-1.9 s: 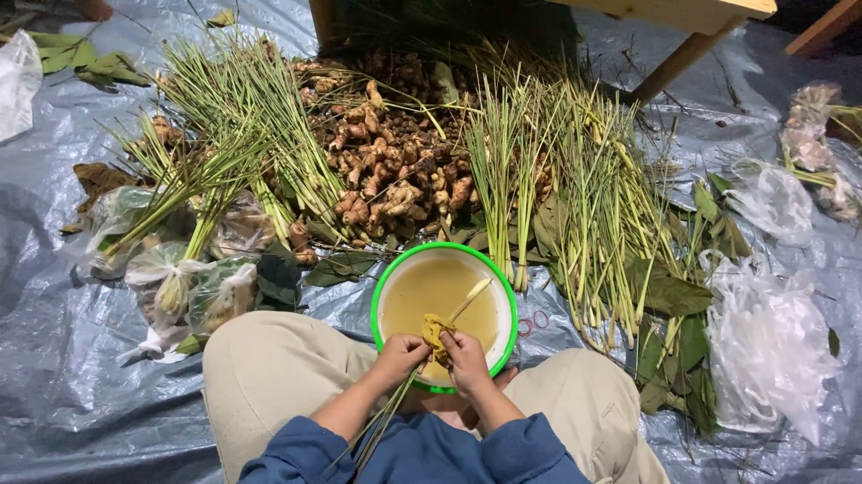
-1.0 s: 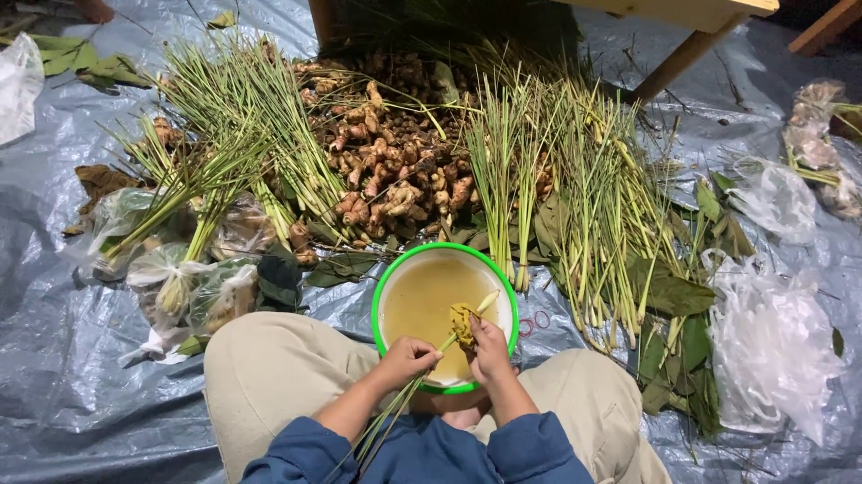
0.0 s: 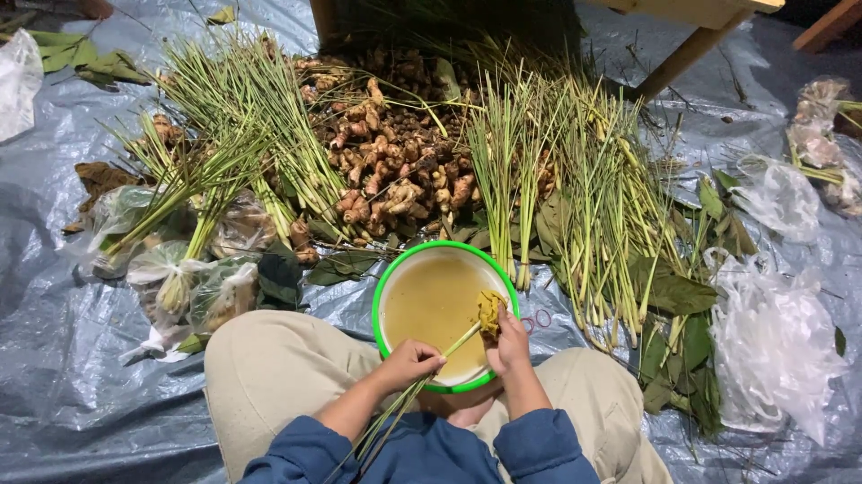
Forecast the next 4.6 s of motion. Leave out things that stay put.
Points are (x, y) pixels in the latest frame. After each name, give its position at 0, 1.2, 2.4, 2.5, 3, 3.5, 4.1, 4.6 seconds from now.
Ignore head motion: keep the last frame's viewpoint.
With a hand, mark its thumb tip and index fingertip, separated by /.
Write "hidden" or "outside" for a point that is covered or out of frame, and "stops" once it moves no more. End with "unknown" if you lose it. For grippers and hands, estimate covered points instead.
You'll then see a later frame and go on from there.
yellow cloth: (489, 312) (507, 302) (453, 324) (453, 326) (437, 335) (439, 335) (459, 328) (473, 321)
lemongrass stalk: (432, 366) (431, 367) (414, 362) (414, 362) (417, 361) (416, 366) (423, 367) (424, 368)
left hand: (442, 363)/(436, 375) (438, 354)/(430, 372) (429, 334)/(422, 353) (430, 336)/(422, 354) (432, 336)/(422, 356) (433, 337)/(423, 357) (438, 344)/(429, 362) (444, 348)/(432, 364)
right hand: (502, 304)/(490, 308) (525, 303)/(511, 305) (467, 329)/(481, 322) (464, 328)/(473, 319) (452, 322)/(437, 317) (440, 329)/(440, 335) (463, 314)/(464, 320) (477, 308)/(477, 314)

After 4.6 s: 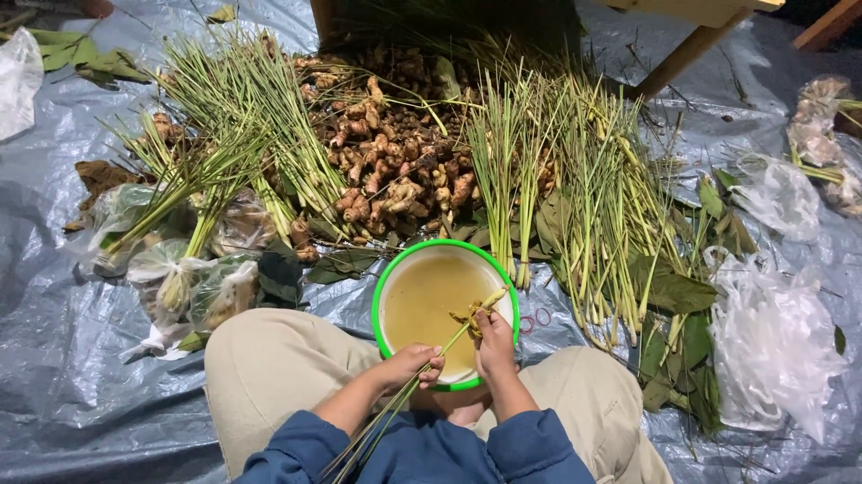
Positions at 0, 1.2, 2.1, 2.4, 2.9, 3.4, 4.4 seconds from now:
yellow cloth: (473, 320) (441, 338) (463, 323) (472, 319) (480, 316) (486, 313) (502, 310)
right hand: (477, 307)/(477, 313) (445, 325)/(441, 331) (478, 308)/(470, 312) (487, 301)/(477, 307) (495, 298)/(484, 304) (507, 297)/(495, 299) (492, 314)/(493, 298)

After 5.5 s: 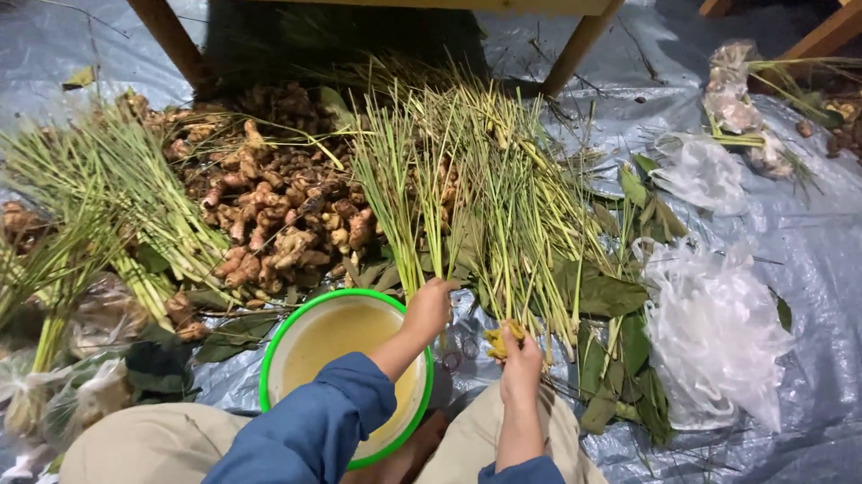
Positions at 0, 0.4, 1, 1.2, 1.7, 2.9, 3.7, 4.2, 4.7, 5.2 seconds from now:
yellow cloth: (502, 340) (480, 347) (452, 367) (448, 375) (511, 386) (600, 443) (603, 419) (543, 365) (457, 360) (454, 363)
lemongrass stalk: (434, 229) (428, 229) (416, 230) (412, 229) hidden hidden hidden hidden hidden hidden
lemongrass stalk: hidden hidden hidden hidden hidden (326, 215) (353, 245) (432, 300) (419, 281) (419, 267)
left hand: (442, 308)/(456, 287) (433, 308)/(437, 297) (425, 305)/(429, 288) (424, 293)/(427, 278) (398, 245)/(391, 227) (341, 275)/(330, 274) (368, 295)/(383, 293) (436, 399)/(446, 391) (448, 367)/(436, 353) (438, 360)/(413, 360)
right hand: (506, 329)/(502, 323) (478, 340)/(474, 330) (445, 362)/(438, 357) (439, 372)/(439, 374) (505, 379)/(501, 379) (608, 429)/(596, 434) (626, 412)/(604, 407) (560, 359)/(551, 343) (472, 349)/(470, 340) (461, 360)/(462, 341)

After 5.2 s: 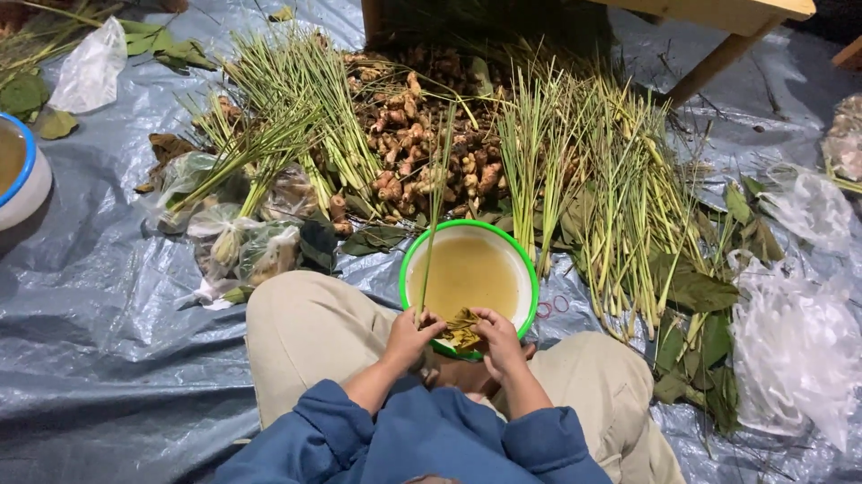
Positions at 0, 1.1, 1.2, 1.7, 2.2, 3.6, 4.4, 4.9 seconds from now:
yellow cloth: (462, 329) (450, 326) (443, 327) (446, 329) (466, 322) (458, 329) (492, 315) (452, 334)
lemongrass stalk: (432, 235) (477, 264) (478, 264) (487, 275) (499, 288) (489, 288) (505, 302) (462, 318)
left hand: (447, 326)/(422, 324) (445, 327)/(442, 346) (444, 332)/(441, 345) (448, 328)/(443, 344) (454, 329)/(445, 350) (451, 343)/(456, 344) (454, 349)/(458, 361) (452, 337)/(449, 352)
right hand: (469, 326)/(472, 310) (452, 322)/(454, 316) (446, 325)/(447, 328) (449, 321)/(449, 332) (480, 307)/(477, 315) (465, 314)/(463, 321) (504, 300)/(500, 303) (458, 318)/(459, 328)

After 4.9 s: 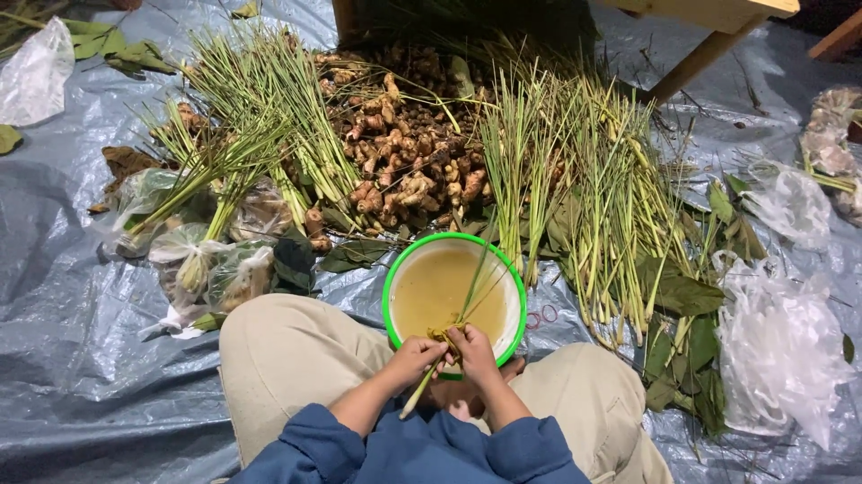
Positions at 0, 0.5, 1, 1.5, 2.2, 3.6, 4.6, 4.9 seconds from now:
yellow cloth: (446, 343) (460, 338) (470, 331) (483, 325) (492, 322) (520, 314) (540, 311) (547, 310)
lemongrass stalk: (455, 327) (465, 324) (466, 332) (473, 332) (480, 331) (482, 342) (478, 351) (477, 352)
left hand: (447, 347)/(443, 363) (448, 347)/(444, 368) (449, 350)/(450, 366) (449, 356)/(450, 371) (450, 359)/(451, 374) (450, 368)/(450, 381) (451, 374)/(451, 387) (449, 376)/(447, 389)
right hand: (451, 326)/(452, 336) (467, 319)/(466, 324) (479, 312)/(478, 320) (494, 308)/(491, 315) (501, 304)/(499, 309) (536, 301)/(531, 301) (559, 300)/(552, 300) (568, 301)/(558, 299)

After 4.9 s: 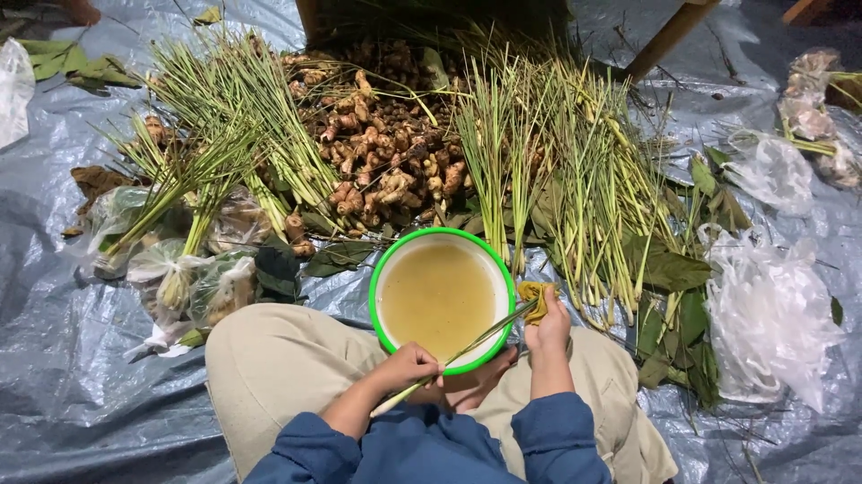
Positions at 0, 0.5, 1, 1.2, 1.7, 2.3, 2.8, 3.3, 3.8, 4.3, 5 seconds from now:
yellow cloth: (536, 300) (550, 297) (492, 301) (445, 323) (450, 332) (435, 340) (439, 342) (464, 323) (479, 314) (448, 344) (442, 344)
lemongrass stalk: (467, 347) (466, 351) (428, 301) (436, 305) (456, 308) (455, 287) (463, 286) (481, 293) (487, 300) (478, 295) (466, 283)
left hand: (440, 373)/(439, 386) (435, 377)/(439, 385) (419, 326)/(431, 336) (425, 329)/(432, 347) (435, 348)/(429, 365) (428, 335)/(429, 353) (432, 335)/(430, 358) (436, 346)/(437, 362) (437, 347)/(439, 367) (434, 340)/(433, 361) (435, 348)/(425, 367)
right hand: (556, 289)/(547, 288) (579, 291)/(565, 288) (509, 291)/(500, 295) (463, 310)/(457, 323) (460, 308)/(456, 315) (436, 327)/(437, 334) (438, 326)/(439, 332) (468, 304)/(466, 310) (491, 296)/(487, 301) (458, 323)/(456, 329) (436, 336)/(436, 342)

